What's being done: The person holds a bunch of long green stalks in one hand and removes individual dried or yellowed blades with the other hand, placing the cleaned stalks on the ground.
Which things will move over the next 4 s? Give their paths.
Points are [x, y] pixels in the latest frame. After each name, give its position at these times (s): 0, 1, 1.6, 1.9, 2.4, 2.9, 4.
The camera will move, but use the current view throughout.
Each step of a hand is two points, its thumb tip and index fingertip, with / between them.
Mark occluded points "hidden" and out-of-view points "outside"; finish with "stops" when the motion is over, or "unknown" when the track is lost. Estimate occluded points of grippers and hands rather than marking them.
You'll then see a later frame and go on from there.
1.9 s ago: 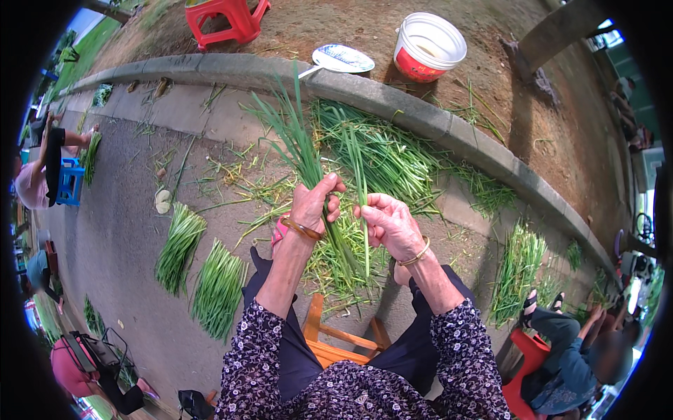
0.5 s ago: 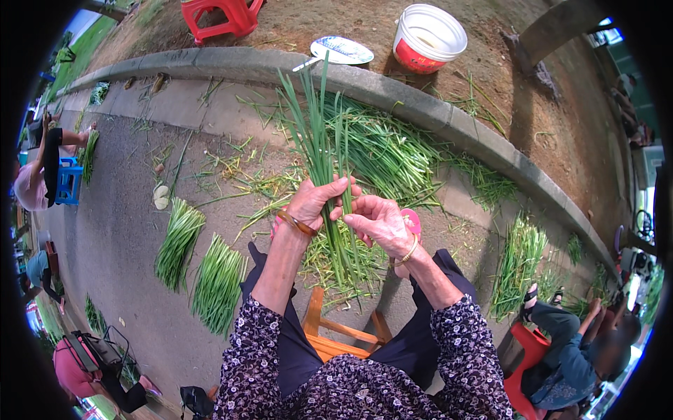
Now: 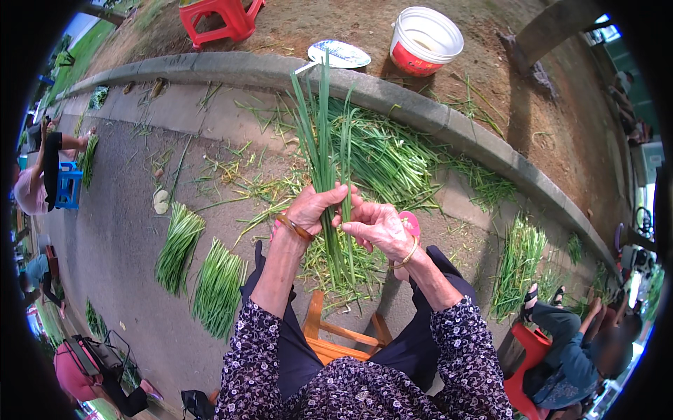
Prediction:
bunch of long green stalks: [326, 187] [326, 185] [332, 185] [336, 187] [342, 190] [355, 191] [340, 182]
left hand: [345, 186]/[352, 189] [339, 181]/[349, 192] [345, 183]/[351, 200] [353, 190]/[357, 207] [358, 194]/[360, 212] [370, 212]/[376, 193] [358, 194]/[351, 208]
right hand: [346, 225]/[346, 228] [384, 188]/[380, 192] [386, 188]/[380, 189] [384, 189]/[377, 191] [388, 185]/[379, 185] [375, 199]/[354, 193] [385, 199]/[379, 199]

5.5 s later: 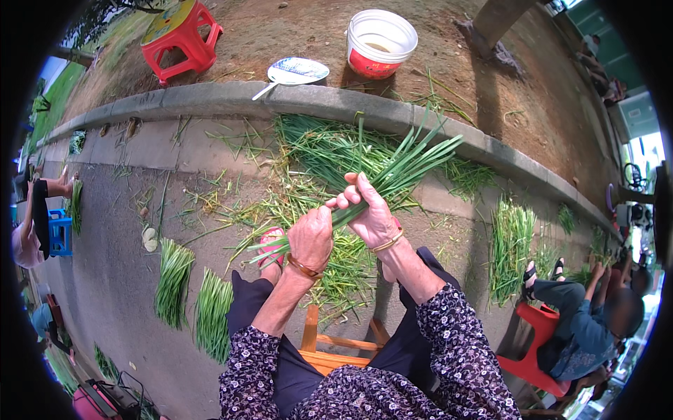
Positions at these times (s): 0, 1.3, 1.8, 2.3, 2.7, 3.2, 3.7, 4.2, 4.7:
bunch of long green stalks: [360, 204] [371, 208] [358, 214] [357, 220] [355, 218] [351, 220] [343, 219] stops
left hand: [323, 223]/[324, 214] [347, 234]/[348, 221] [348, 231]/[344, 224] [364, 237]/[356, 254] [357, 235]/[356, 260] [354, 234]/[354, 259] [346, 226]/[349, 250] stops
right hand: [364, 176]/[349, 176] [380, 171]/[364, 183] [351, 185]/[342, 191] [358, 174]/[351, 174] [398, 150]/[374, 149] [410, 149]/[392, 139] [410, 151]/[404, 140] [418, 149]/[405, 142] [418, 150]/[406, 142]

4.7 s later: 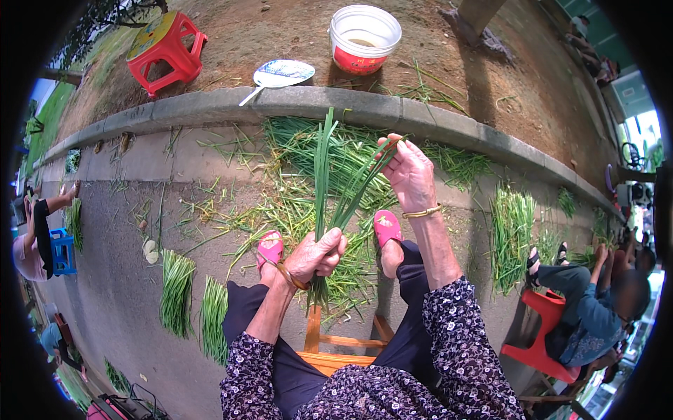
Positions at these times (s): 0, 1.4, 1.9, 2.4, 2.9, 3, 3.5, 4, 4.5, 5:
bunch of long green stalks: [331, 218] [332, 220] [325, 214] [337, 214] [346, 211] stops
left hand: [336, 228]/[340, 252] [345, 233]/[343, 257] [335, 225]/[335, 250] [347, 232]/[340, 255] stops
right hand: [404, 143]/[391, 136] [448, 138]/[441, 136] [407, 144]/[399, 140] [424, 141]/[414, 130] [447, 139]/[434, 135] [443, 144]/[431, 132] [400, 159]/[389, 149] [410, 156]/[398, 145] [407, 162]/[395, 155] [399, 157]/[393, 154]

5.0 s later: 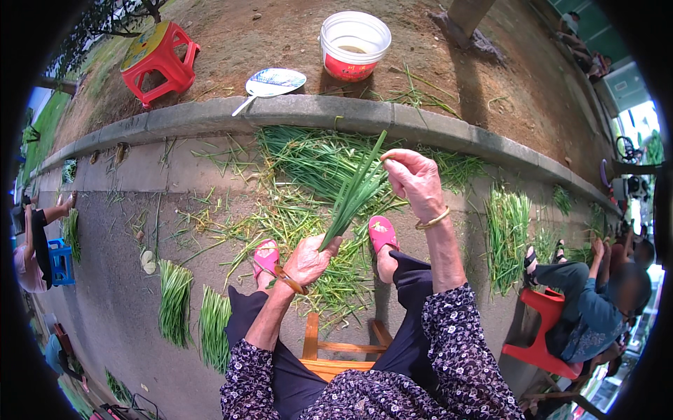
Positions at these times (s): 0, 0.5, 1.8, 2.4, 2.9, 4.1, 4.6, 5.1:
bunch of long green stalks: [341, 218] [325, 219] [304, 223] [308, 222] [307, 222] [322, 217] [325, 233] [322, 229]
left hand: [339, 240]/[332, 253] [333, 239]/[331, 263] [306, 232]/[315, 259] [310, 232]/[316, 259] [311, 232]/[317, 258] [326, 234]/[322, 243] [308, 237]/[312, 218] [301, 234]/[306, 216]
right hand: [389, 164]/[383, 161] [428, 145]/[424, 141] [369, 183]/[358, 175] [391, 156]/[377, 142] [387, 160]/[380, 157] [423, 153]/[423, 144] [409, 158]/[407, 150] [417, 146]/[410, 142]

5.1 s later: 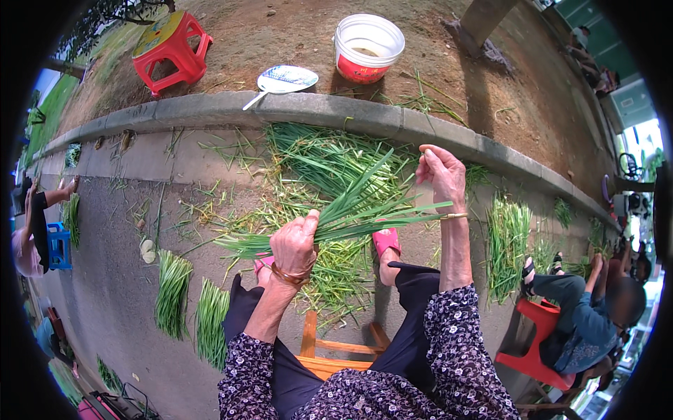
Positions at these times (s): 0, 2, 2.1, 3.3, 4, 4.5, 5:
bunch of long green stalks: [330, 227] [327, 223] [327, 223] [319, 220] [315, 218] [325, 215] [340, 219]
left hand: [309, 231]/[316, 213] [303, 232]/[308, 210] [303, 232]/[308, 210] [326, 227]/[338, 245] [321, 225]/[334, 244] [332, 228]/[339, 246] [345, 238]/[346, 252]
right hand: [428, 151]/[421, 147] [400, 182]/[393, 177] [400, 182]/[393, 177] [421, 156]/[416, 149] [413, 156]/[410, 148] [408, 155]/[399, 148] [404, 158]/[393, 152]

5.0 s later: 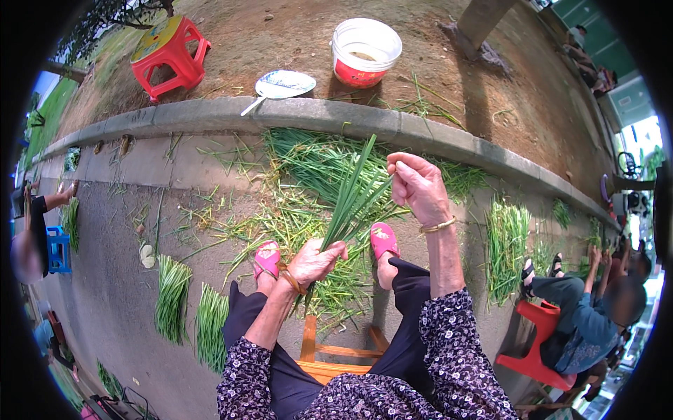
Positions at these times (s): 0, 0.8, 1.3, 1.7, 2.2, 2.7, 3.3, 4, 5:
bunch of long green stalks: [339, 225] [344, 223] [343, 223] [342, 224] [341, 225] [339, 225] [319, 226] [319, 227] hidden
left hand: [344, 244]/[344, 258] [339, 242]/[340, 242] [337, 243]/[337, 242] [335, 243]/[335, 242] [336, 243]/[334, 243] [342, 242]/[344, 257] [320, 232]/[335, 253] [320, 235]/[334, 257] unknown
right hand: [401, 164]/[391, 158] [386, 182]/[374, 173] [385, 177]/[376, 175] [385, 175]/[378, 174] [385, 175]/[380, 175] [397, 164]/[393, 163] [389, 173]/[387, 173] [395, 168]/[386, 166] [380, 163]/[366, 163]

